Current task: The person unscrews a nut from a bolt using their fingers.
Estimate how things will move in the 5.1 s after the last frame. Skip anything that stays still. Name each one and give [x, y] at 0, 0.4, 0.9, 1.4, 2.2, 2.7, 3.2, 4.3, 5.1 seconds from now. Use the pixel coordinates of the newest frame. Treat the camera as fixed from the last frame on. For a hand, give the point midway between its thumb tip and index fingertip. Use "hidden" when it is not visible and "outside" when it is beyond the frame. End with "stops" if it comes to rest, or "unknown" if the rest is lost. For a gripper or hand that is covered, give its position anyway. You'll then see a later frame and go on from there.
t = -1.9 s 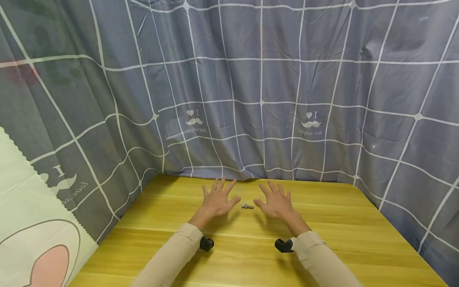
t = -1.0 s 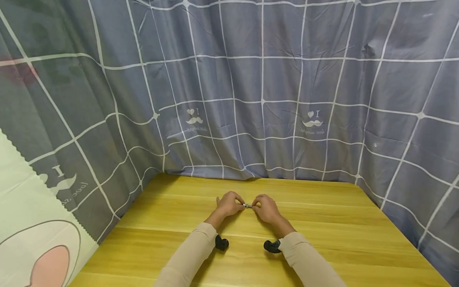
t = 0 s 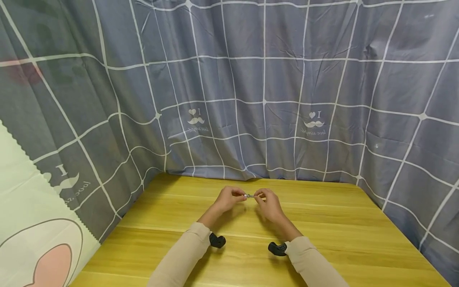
silver metal bolt: [250, 196] [250, 189] [252, 180] [250, 182] stops
small silver hex nut: [247, 196] [248, 189] [250, 180] stops
left hand: [245, 198] [245, 190] [247, 181] stops
right hand: [252, 197] [253, 189] [254, 180] [249, 183] stops

